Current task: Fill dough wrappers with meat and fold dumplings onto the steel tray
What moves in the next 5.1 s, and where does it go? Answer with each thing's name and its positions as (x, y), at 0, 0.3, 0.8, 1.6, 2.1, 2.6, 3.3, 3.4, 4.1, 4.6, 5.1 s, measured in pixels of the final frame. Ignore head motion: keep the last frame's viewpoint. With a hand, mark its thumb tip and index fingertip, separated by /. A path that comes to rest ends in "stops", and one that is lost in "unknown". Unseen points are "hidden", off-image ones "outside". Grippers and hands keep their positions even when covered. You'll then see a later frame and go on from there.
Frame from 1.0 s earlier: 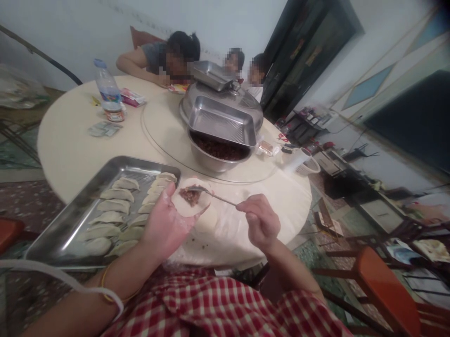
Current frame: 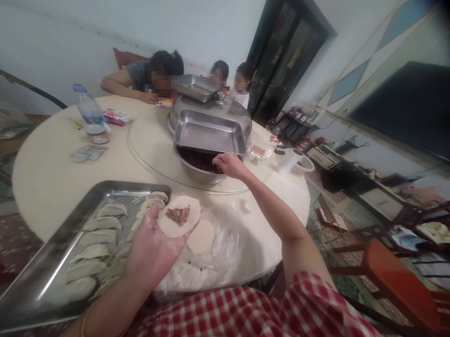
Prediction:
round dough wrapper with meat filling: (179, 216) (183, 215) (183, 216) (184, 213) (186, 218) (189, 221) (189, 223) (189, 221) (185, 221) (183, 224) (182, 225)
long metal spoon: (213, 166) (216, 163) (222, 161) (225, 157) (212, 207) (216, 211) (207, 216) (206, 217) (200, 219) (211, 212) (213, 213)
left hand: (158, 208)/(180, 195) (164, 205)/(184, 196) (165, 207)/(184, 196) (167, 205)/(184, 194) (167, 203)/(185, 198) (173, 209)/(196, 201) (187, 212)/(199, 206) (187, 213)/(196, 207) (183, 212)/(186, 207) (181, 223)/(181, 210) (181, 222)/(181, 212)
right hand: (213, 160)/(214, 167) (230, 152)/(226, 158) (233, 152)/(229, 158) (245, 145)/(242, 152) (248, 206)/(240, 207) (252, 217)/(242, 217) (246, 227)/(235, 225) (247, 231)/(234, 230) (241, 233)/(228, 232) (253, 227)/(241, 226) (259, 232)/(246, 228)

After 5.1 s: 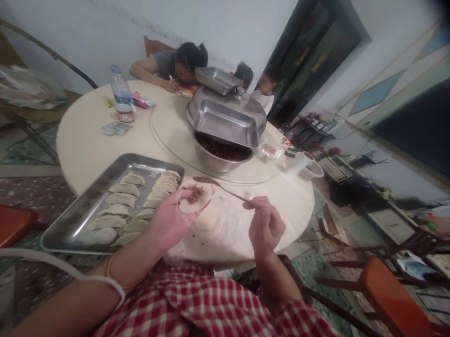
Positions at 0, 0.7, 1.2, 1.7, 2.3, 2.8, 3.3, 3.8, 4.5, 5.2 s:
round dough wrapper with meat filling: (195, 196) (193, 199) (194, 200) (194, 201) (205, 230) (214, 231) (207, 224) (204, 219) (200, 212) (205, 217)
long metal spoon: (224, 189) (223, 196) (218, 197) (245, 150) (258, 152) hidden hidden hidden hidden hidden
left hand: (194, 193)/(196, 184) (184, 183)/(197, 179) (177, 181)/(198, 180) (177, 186)/(200, 182) (194, 208)/(214, 209) (202, 212)/(219, 208) (192, 206)/(212, 203) unknown
right hand: (263, 210)/(251, 205) (261, 219)/(250, 213) (254, 219)/(241, 215) (254, 143)/(249, 150) (268, 156)/(263, 155) (275, 192)/(268, 190) (277, 191)/(271, 184) (240, 230)/(224, 210) (214, 271)/(204, 257) (227, 268)/(217, 241)

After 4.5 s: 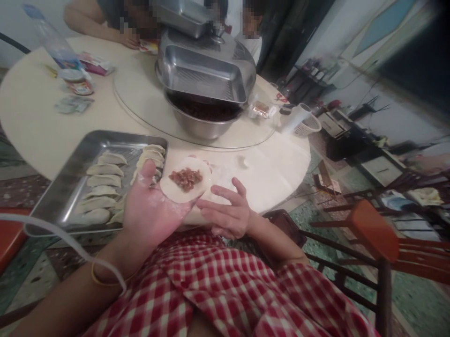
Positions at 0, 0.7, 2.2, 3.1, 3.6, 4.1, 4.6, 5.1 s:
round dough wrapper with meat filling: (186, 180) (190, 183) (190, 180) (203, 191) (209, 201) (204, 199) stops
left hand: (154, 161)/(190, 158) (161, 165)/(196, 160) (155, 163)/(193, 157) (175, 167)/(209, 169) (186, 173)/(217, 177) (176, 170)/(213, 171) (174, 167)/(210, 173) (178, 167)/(216, 173)
right hand: (208, 230)/(195, 219) (219, 225)/(204, 203) (183, 240)/(173, 210) (259, 154)/(258, 149) (222, 194)/(195, 183) (234, 178)/(205, 175) (238, 178)/(209, 168) (247, 159)/(227, 157)

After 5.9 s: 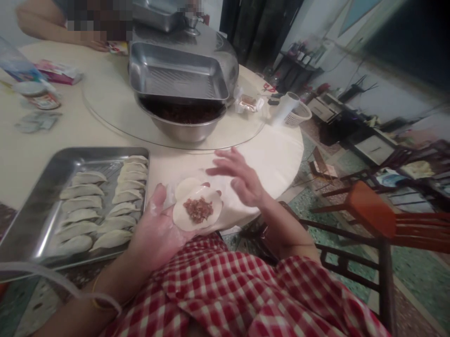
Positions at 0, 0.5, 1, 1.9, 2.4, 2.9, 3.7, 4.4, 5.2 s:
round dough wrapper with meat filling: (185, 206) (182, 203) (172, 194) (176, 196) (181, 203) (180, 200) (177, 194) (169, 186) (150, 186)
right hand: (233, 180)/(211, 160) (220, 206)/(196, 181) (214, 195)/(208, 183) (238, 186)/(225, 186) (237, 178)/(223, 172) (219, 194)/(196, 172) (203, 217)/(200, 207) (179, 213)/(181, 206) (154, 207)/(152, 206)

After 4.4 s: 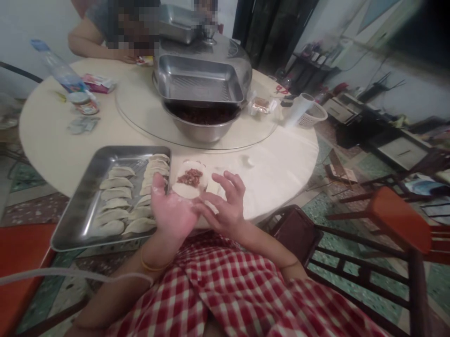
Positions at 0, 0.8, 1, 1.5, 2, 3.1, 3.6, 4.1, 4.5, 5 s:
round dough wrapper with meat filling: (190, 180) (176, 177) (169, 174) (176, 175) (181, 177) (190, 175) (191, 175) (197, 176) (206, 183) (193, 205)
left hand: (160, 173)/(190, 162) (145, 181)/(162, 160) (137, 180)/(156, 158) (135, 181)/(160, 160) (150, 180)/(169, 160) (193, 179)/(185, 161) (184, 174)/(184, 157) (195, 171)/(195, 158) (199, 187)/(194, 170) (183, 212)/(187, 199)
right hand: (200, 203)/(202, 197) (179, 195)/(178, 194) (172, 204)/(176, 191) (177, 198)/(178, 189) (186, 192)/(183, 187) (201, 174)/(197, 168) (189, 190)/(207, 152) (186, 191)/(204, 155) (196, 194)/(206, 181) (193, 215)/(193, 196)

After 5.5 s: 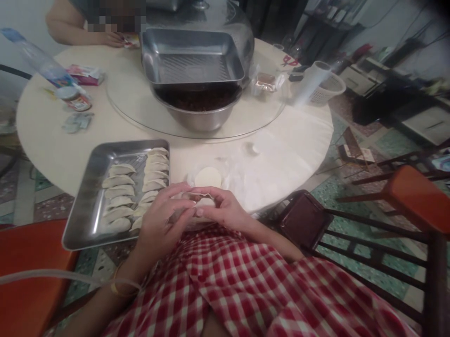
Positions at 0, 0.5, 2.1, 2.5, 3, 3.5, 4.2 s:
right hand: (194, 214)/(189, 192) (197, 212)/(191, 194) (208, 194)/(205, 189) (197, 200)/(194, 187) (199, 199)/(197, 192) (194, 195)/(192, 192) (185, 206)/(186, 201)

